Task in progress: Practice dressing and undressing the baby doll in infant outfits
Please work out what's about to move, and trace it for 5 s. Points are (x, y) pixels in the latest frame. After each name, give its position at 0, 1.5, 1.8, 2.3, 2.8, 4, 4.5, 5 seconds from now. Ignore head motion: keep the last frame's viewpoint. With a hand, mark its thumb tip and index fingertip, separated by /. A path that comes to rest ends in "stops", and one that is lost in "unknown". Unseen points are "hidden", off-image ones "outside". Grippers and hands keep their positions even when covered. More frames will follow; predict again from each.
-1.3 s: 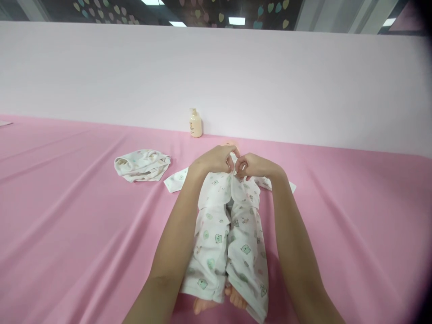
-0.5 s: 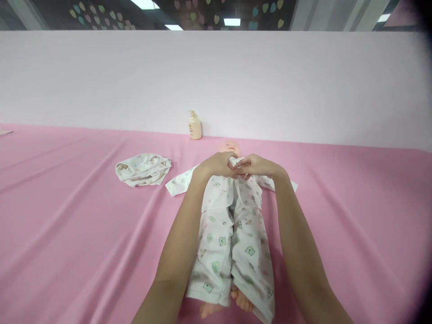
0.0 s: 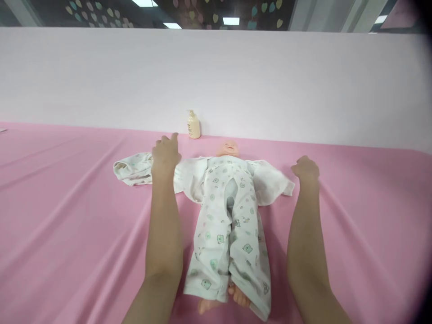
white patterned baby pants: (229, 227) (235, 295) (234, 309) outside outside hidden hidden hidden
left hand: (188, 152)/(184, 135) (224, 213)/(218, 201) (224, 214)/(218, 208) (240, 293)/(222, 246) (234, 314)/(215, 248) outside unknown

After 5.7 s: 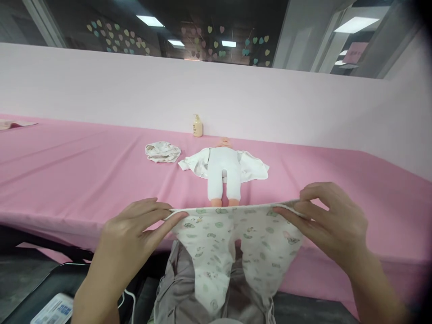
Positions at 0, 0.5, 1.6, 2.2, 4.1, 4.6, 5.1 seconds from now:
white patterned baby pants: (235, 245) (238, 234) (235, 238) (228, 216) (213, 257) (155, 169) (149, 176)
left hand: (178, 220)/(177, 220) (184, 215)/(179, 217) (189, 221)/(187, 214) (226, 240)/(223, 216) (189, 260)/(216, 246) (146, 172)/(147, 173) (161, 176)/(159, 170)
right hand: (280, 208)/(300, 219) (288, 218)/(304, 225) (285, 217)/(292, 215) (228, 242)/(231, 220) (221, 296)/(211, 296) (236, 284)/(227, 287) (230, 246)/(218, 245)

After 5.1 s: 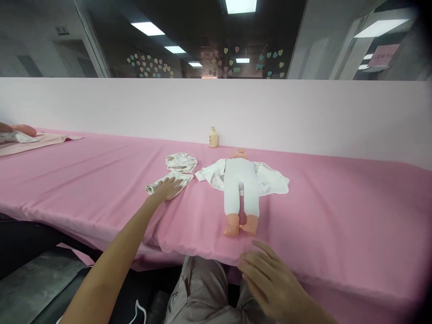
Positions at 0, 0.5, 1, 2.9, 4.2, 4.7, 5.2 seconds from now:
white patterned baby shirt: (265, 179) (265, 179) (258, 175) (264, 184) (250, 179) stops
baby doll with white body: (240, 176) (240, 176) (238, 172) (240, 172) (213, 155) stops
left hand: (179, 185)/(178, 179) (180, 182)/(176, 178) (220, 163)/(220, 162) (239, 163)/(223, 156) (210, 160)/(203, 155) (222, 168)/(222, 161) (220, 169)/(222, 164)
right hand: (252, 271)/(239, 269) (229, 167)/(226, 169) (221, 168)/(220, 167) (263, 175)/(262, 169) (222, 153)/(222, 153) (218, 155)/(219, 159) (262, 175)/(262, 176)

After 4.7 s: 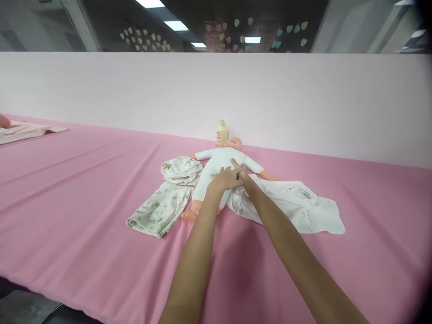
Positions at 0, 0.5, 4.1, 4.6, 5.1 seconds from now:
baby doll with white body: (221, 167) (222, 165) (275, 251) stops
right hand: (233, 161)/(233, 165) (292, 191)/(291, 192) unknown

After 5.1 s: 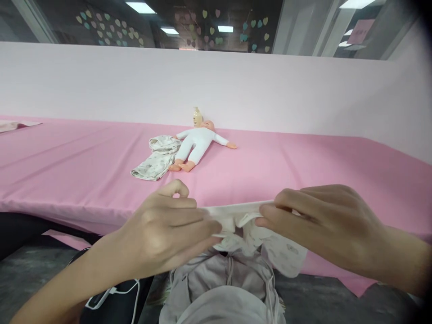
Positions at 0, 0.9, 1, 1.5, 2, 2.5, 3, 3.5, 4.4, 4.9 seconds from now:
white patterned baby shirt: (246, 232) (223, 221) (223, 230) (227, 241) (227, 250) (201, 235) (192, 226) (188, 232) (207, 240) (230, 220)
left hand: (212, 235)/(217, 230) (222, 202)/(216, 215) (221, 211)/(217, 224) (226, 214)/(233, 208) (228, 222)/(228, 218) (189, 216)/(189, 213) (160, 203)/(156, 201) (156, 201)/(152, 204) unknown
right hand: (273, 213)/(286, 228) (231, 199)/(235, 210) (230, 211)/(232, 221) (227, 231)/(231, 206) (235, 232)/(242, 209) (217, 248)/(219, 247) (233, 232)/(231, 236) (237, 242)/(232, 248) (254, 239)/(243, 232) (281, 210)/(269, 202)

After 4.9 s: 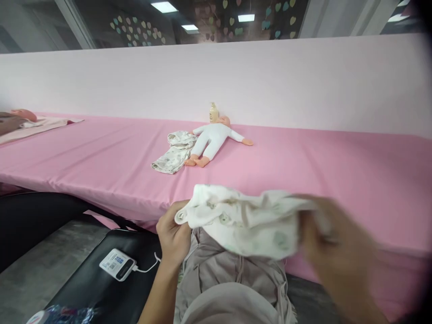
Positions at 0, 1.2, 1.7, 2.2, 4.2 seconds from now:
white patterned baby shirt: (244, 221) (195, 259) (210, 252) (235, 266) (172, 159)
right hand: (304, 216)/(290, 205) (215, 275)/(210, 261) (221, 257)/(212, 246) (240, 237)/(231, 229) (249, 213)/(246, 219)

